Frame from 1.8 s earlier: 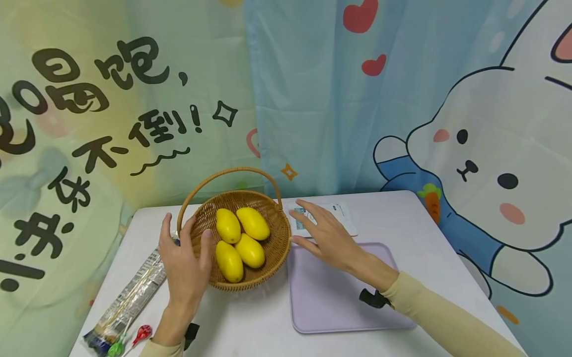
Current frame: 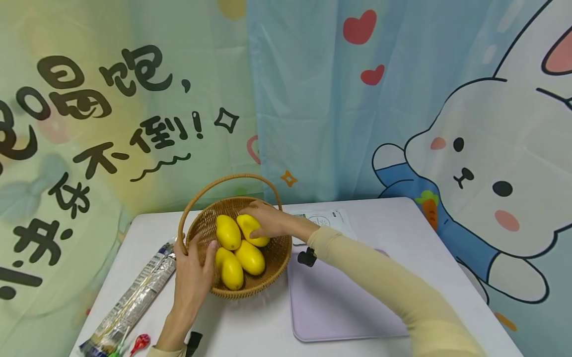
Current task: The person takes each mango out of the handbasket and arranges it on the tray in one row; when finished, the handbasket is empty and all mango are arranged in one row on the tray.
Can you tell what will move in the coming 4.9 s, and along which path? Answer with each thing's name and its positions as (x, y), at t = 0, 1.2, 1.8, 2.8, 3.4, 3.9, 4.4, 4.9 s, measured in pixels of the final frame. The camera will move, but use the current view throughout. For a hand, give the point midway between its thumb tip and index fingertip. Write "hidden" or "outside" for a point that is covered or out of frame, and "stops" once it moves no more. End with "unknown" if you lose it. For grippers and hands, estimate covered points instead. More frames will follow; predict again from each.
yellow mango: (253, 230) (249, 229) (250, 230) (259, 225) (296, 218) (317, 241) (310, 275) (308, 279)
right hand: (253, 222) (253, 229) (254, 231) (263, 225) (298, 219) (319, 237) (310, 268) (307, 273)

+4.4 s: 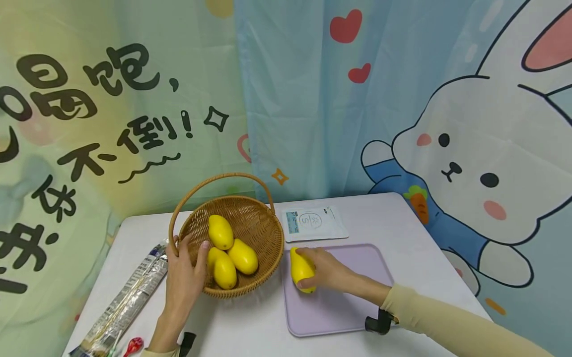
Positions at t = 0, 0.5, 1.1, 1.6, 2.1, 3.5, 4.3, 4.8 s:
right hand: (303, 264) (300, 269) (301, 268) (302, 241) (268, 222) (224, 233) (223, 233) (230, 227)

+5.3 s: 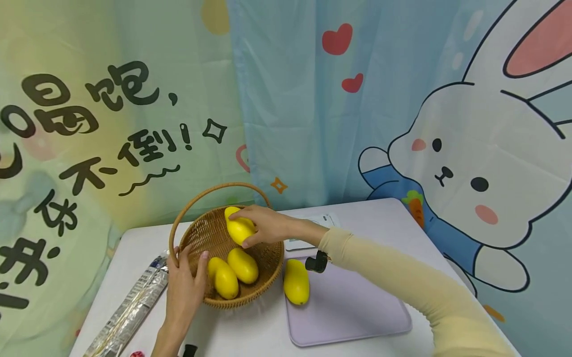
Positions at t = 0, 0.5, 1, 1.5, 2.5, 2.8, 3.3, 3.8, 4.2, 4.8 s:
yellow mango: (240, 226) (254, 217) (279, 217) (311, 232) (326, 273) (325, 274) (322, 275) (317, 279) stops
right hand: (244, 230) (259, 221) (285, 222) (315, 235) (327, 274) (325, 276) (324, 277) (315, 250) (277, 224) (236, 237)

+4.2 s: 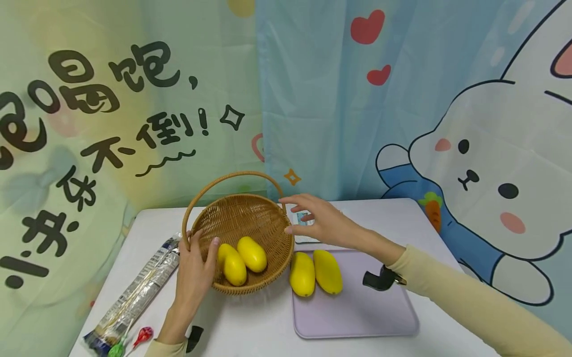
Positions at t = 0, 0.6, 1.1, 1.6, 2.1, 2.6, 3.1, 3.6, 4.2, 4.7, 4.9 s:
yellow mango: (252, 254) (252, 254) (253, 256) (253, 257) (253, 257) (253, 250) (257, 239) (269, 228) (303, 225) (341, 240) (351, 248)
right hand: (290, 216) (248, 226) (246, 245) (248, 253) (249, 253) (252, 247) (256, 236) (269, 225) (303, 220) (340, 235) (348, 242)

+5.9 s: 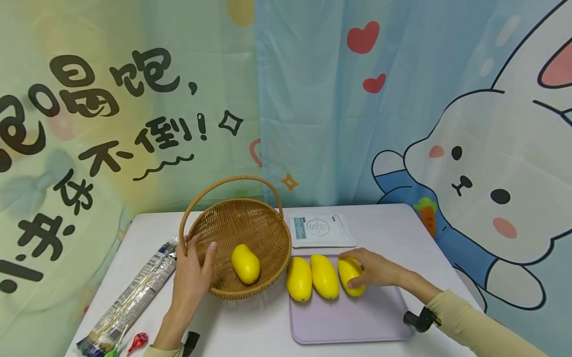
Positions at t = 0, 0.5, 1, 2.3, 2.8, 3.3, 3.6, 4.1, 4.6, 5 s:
yellow mango: (246, 264) (246, 264) (246, 264) (246, 264) (247, 267) (247, 264) (247, 264) (246, 259) (247, 249) (258, 244)
right hand: (347, 267) (346, 267) (346, 255) (238, 231) (238, 258) (242, 263) (245, 263) (245, 256) (248, 245) (263, 237)

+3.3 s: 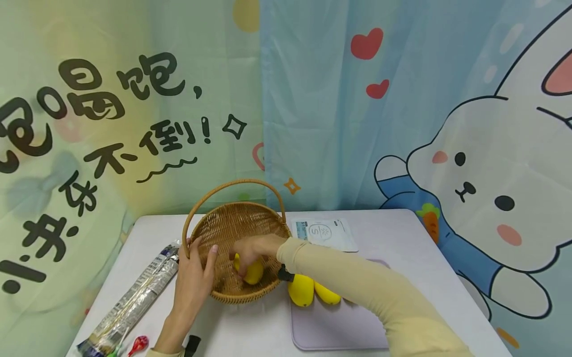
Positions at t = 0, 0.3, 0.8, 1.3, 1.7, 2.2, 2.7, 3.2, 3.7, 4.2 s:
yellow mango: (249, 269) (250, 268) (250, 262) (253, 251) (265, 244) (312, 235) (351, 240) (373, 263) (375, 277) (374, 278)
right hand: (243, 266) (247, 267) (247, 260) (250, 249) (265, 241) (309, 232) (348, 236) (368, 256) (369, 270) (368, 273)

